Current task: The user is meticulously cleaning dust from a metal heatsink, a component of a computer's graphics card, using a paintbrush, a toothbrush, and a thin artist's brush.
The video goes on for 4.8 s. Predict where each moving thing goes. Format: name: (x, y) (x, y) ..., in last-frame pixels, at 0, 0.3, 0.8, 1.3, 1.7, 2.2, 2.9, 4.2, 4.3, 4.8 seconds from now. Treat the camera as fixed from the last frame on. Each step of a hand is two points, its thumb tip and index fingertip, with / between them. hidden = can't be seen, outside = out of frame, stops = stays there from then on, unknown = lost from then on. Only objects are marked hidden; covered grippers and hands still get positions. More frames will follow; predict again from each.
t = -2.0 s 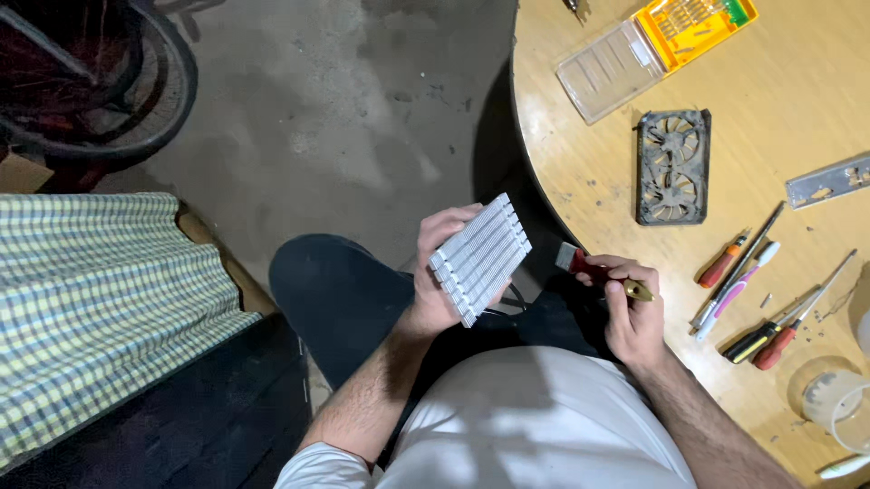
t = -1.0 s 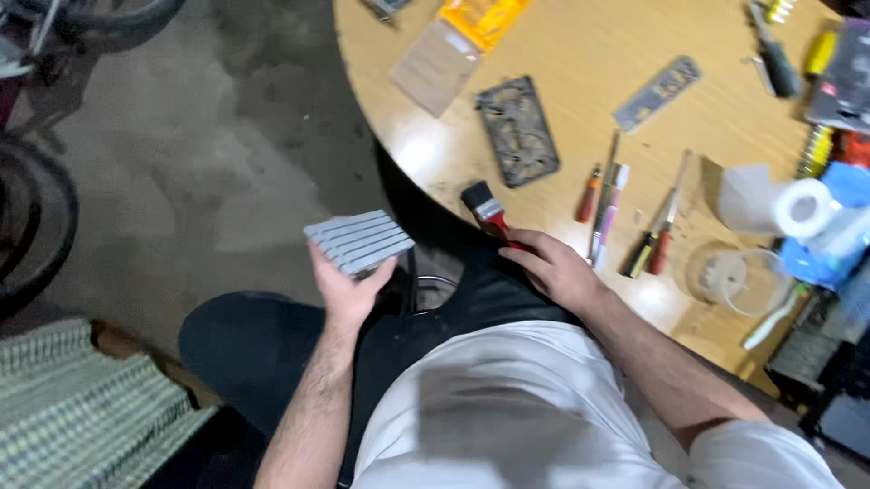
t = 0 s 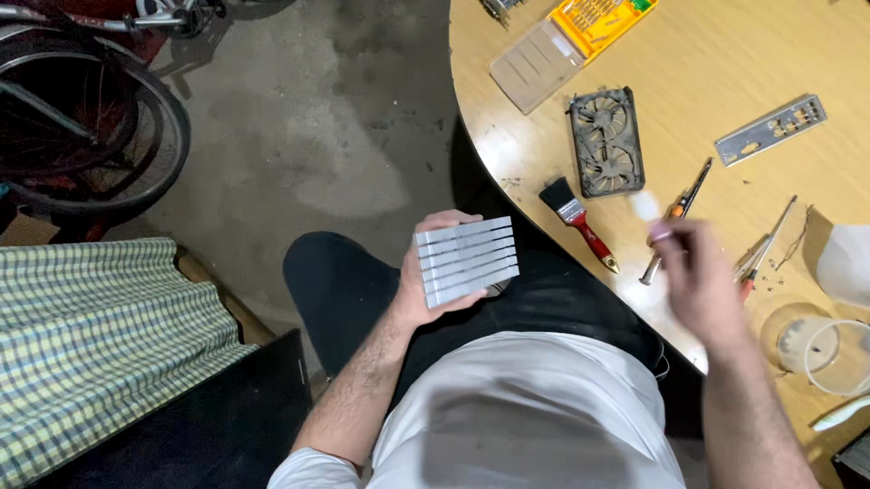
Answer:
silver finned heatsink: (466, 259) (479, 267) (484, 273) (482, 274) (483, 269) (436, 249) (445, 250) (452, 256) (458, 256) (433, 256)
pink and white toothbrush: (659, 234) (510, 278) (521, 266) (526, 258) (525, 253) (507, 238) (491, 217) (488, 230) (468, 230) (514, 238)
left hand: (487, 294)/(456, 228) (505, 285)/(465, 238) (507, 303)/(474, 240) (502, 321)/(486, 243) (502, 315)/(487, 235) (462, 281)/(446, 227) (454, 297)/(446, 225) (476, 302)/(457, 227) (472, 299)/(460, 229) (436, 296)/(435, 221)
right hand: (661, 240)/(663, 230) (516, 290)/(511, 279) (531, 272)/(524, 265) (540, 264)/(530, 257) (542, 263)/(534, 259) (528, 255)/(523, 253) (526, 244)/(521, 242) (538, 268)/(533, 265) (515, 269)/(508, 266) (576, 272)/(567, 267)

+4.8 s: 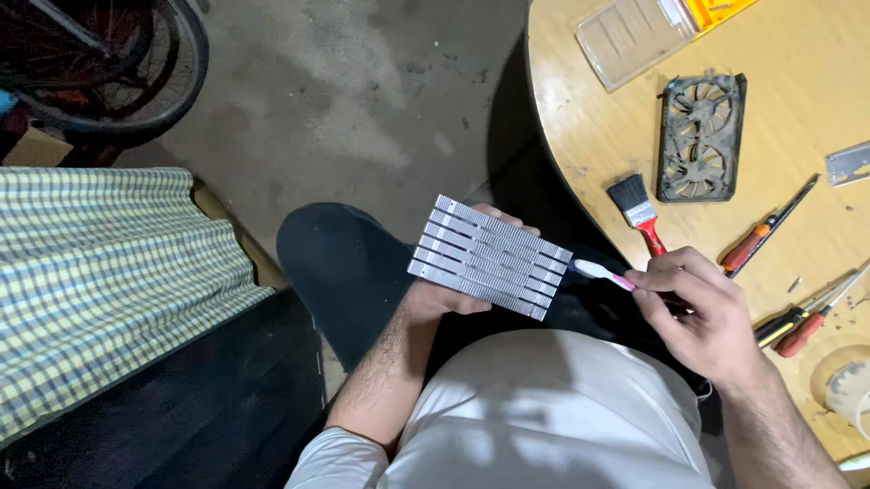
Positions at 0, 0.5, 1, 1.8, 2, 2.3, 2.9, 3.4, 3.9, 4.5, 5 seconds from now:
silver finned heatsink: (489, 257) (503, 254) (500, 250) (511, 250) (522, 253) (550, 273) (562, 303) (557, 299) (566, 289) (581, 285) (550, 279)
pink and white toothbrush: (623, 281) (552, 283) (588, 262) (758, 284) (803, 288) (788, 302) stops
thin black artist's brush: (771, 228) (771, 228) (771, 228) (771, 228) (771, 228) (763, 239) (818, 384) (798, 366) (782, 358) (765, 325) (757, 336)
left hand: (489, 303)/(496, 216) (507, 313)/(505, 215) (504, 303)/(499, 211) (525, 307)/(523, 215) (529, 308)/(534, 219) (548, 331)/(566, 237) (583, 332)/(563, 265) (585, 320)/(552, 272) (580, 314)/(561, 264) (601, 305)/(597, 246) (575, 327)/(546, 250)
right hand: (641, 287)/(631, 280) (571, 288)/(561, 280) (603, 267)/(585, 258) (731, 299)/(746, 291) (736, 286)/(775, 280) (706, 277)/(746, 261) (641, 335)/(679, 332) (607, 320)/(639, 321) (610, 313)/(637, 311) (613, 288)/(642, 291) (587, 304)/(621, 308)

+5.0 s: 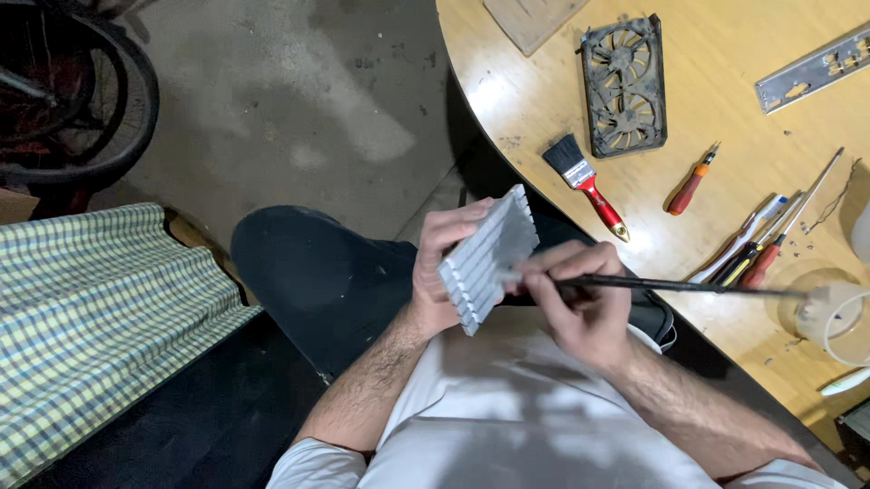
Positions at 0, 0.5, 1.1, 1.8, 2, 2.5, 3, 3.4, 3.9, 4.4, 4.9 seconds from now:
silver finned heatsink: (487, 258) (478, 259) (467, 261) (465, 259) (464, 258) (433, 238) (427, 239) (431, 241) (447, 264) (455, 261) (428, 266)
thin black artist's brush: (657, 285) (676, 265) (674, 250) (672, 249) (660, 245) (662, 184) (564, 158) (628, 153) (603, 176) (603, 171) (616, 138)
left hand: (519, 301)/(477, 230) (518, 298)/(472, 230) (513, 292)/(462, 230) (513, 276)/(458, 226) (513, 271)/(456, 224) (474, 266)/(405, 203) (466, 262)/(402, 204) (463, 284)/(423, 200) (466, 304)/(443, 221) (479, 304)/(450, 227) (424, 328)/(411, 232)
right hand: (524, 277)/(555, 276) (551, 245)/(582, 247) (555, 231)/(581, 233) (558, 225)/(584, 231) (534, 226)/(560, 230) (572, 194)/(568, 199) (489, 219)/(499, 204) (545, 162)/(543, 157) (499, 197)/(517, 188) (503, 208)/(519, 200) (514, 183)/(537, 156)

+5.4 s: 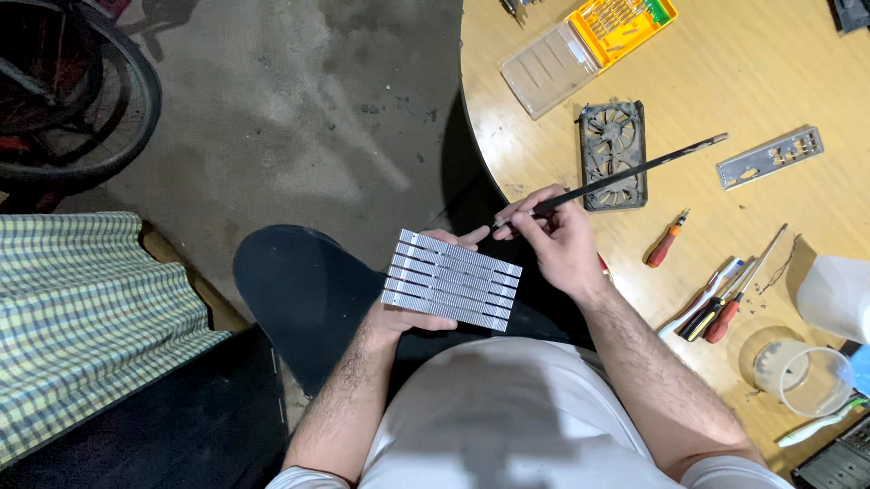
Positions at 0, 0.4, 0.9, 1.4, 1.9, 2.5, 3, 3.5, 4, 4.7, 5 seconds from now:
silver finned heatsink: (451, 281) (459, 293) (468, 287) (458, 280) (459, 281) (447, 284) (445, 278) (457, 274) (454, 269) (446, 291) (440, 282)
thin black artist's brush: (606, 181) (609, 213) (595, 219) (638, 208) (657, 222) (565, 213) (559, 206) (605, 234) (642, 217) (597, 270) (609, 259)
left hand: (468, 337)/(455, 248) (478, 342)/(473, 250) (479, 329)/(469, 238) (469, 335)/(460, 226) (481, 325)/(471, 245) (458, 336)/(448, 250) (455, 329)/(442, 244) (469, 321)/(450, 239) (473, 317)/(452, 237) (480, 310)/(442, 257) (473, 306)/(432, 254)
right hand: (513, 215)/(520, 210) (504, 228)/(520, 224) (501, 252)/(514, 246) (542, 226)/(561, 210) (536, 235)/(545, 230) (478, 250)/(471, 179) (479, 245)/(469, 214) (529, 230)/(538, 213) (562, 230)/(573, 224) (471, 281)/(499, 276) (495, 258)/(520, 259)

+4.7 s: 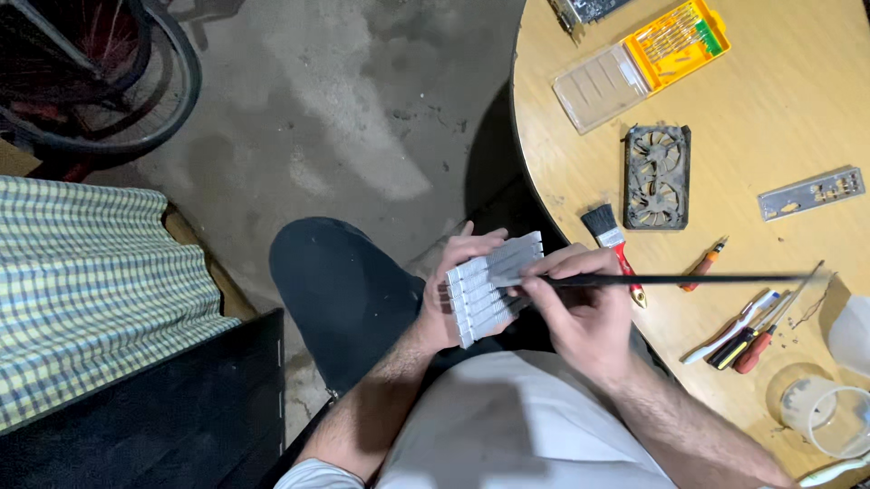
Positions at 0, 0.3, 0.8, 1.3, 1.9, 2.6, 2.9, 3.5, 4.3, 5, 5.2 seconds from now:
thin black artist's brush: (655, 278) (669, 268) (625, 289) (661, 255) (657, 269) (651, 260) (673, 270) (638, 246) (654, 247) (658, 256) (653, 256)
left hand: (524, 310)/(491, 254) (516, 306)/(480, 251) (525, 304)/(495, 258) (524, 309)/(491, 256) (523, 308)/(491, 250) (525, 306)/(489, 250) (521, 301)/(490, 246) (526, 306)/(495, 250) (528, 303)/(493, 243) (523, 291)/(499, 247) (519, 293)/(504, 250)
right hand: (521, 279)/(552, 276) (548, 259)/(574, 262) (523, 280)/(555, 281) (551, 243)/(570, 244) (533, 253)/(559, 260) (549, 242)/(569, 249) (552, 249)/(575, 254) (531, 250)/(554, 253) (566, 248)/(591, 244) stops

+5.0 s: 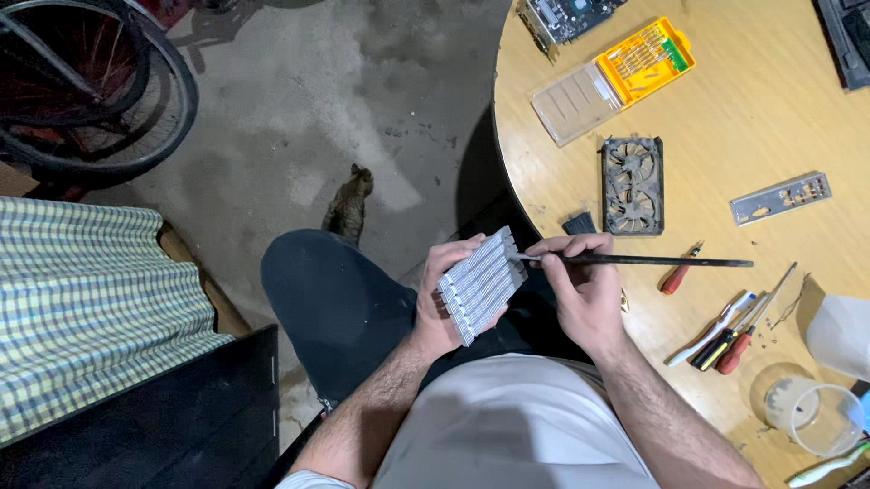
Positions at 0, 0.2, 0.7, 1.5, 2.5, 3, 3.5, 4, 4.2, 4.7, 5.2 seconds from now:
thin black artist's brush: (632, 259) (628, 259) (622, 252) (617, 268) (633, 270) (651, 281) (628, 274) (640, 289) (620, 296) (629, 269) (636, 271)
left hand: (507, 295)/(481, 253) (503, 297)/(485, 256) (510, 310)/(477, 258) (512, 310)/(478, 256) (512, 314)/(476, 261) (512, 313)/(477, 260) (516, 314)/(479, 258) (519, 310)/(486, 257) (526, 312)/(497, 260) (510, 302)/(497, 253) (514, 317)/(483, 259)
right hand: (547, 254)/(569, 253) (543, 251)/(566, 250) (540, 252)/(558, 250) (529, 267)/(549, 269) (539, 260)/(564, 261) (553, 262)/(578, 268) (541, 257)/(563, 263) (537, 273)/(565, 280) (507, 289)/(537, 289) (539, 259)/(560, 263) (540, 258)/(564, 263)

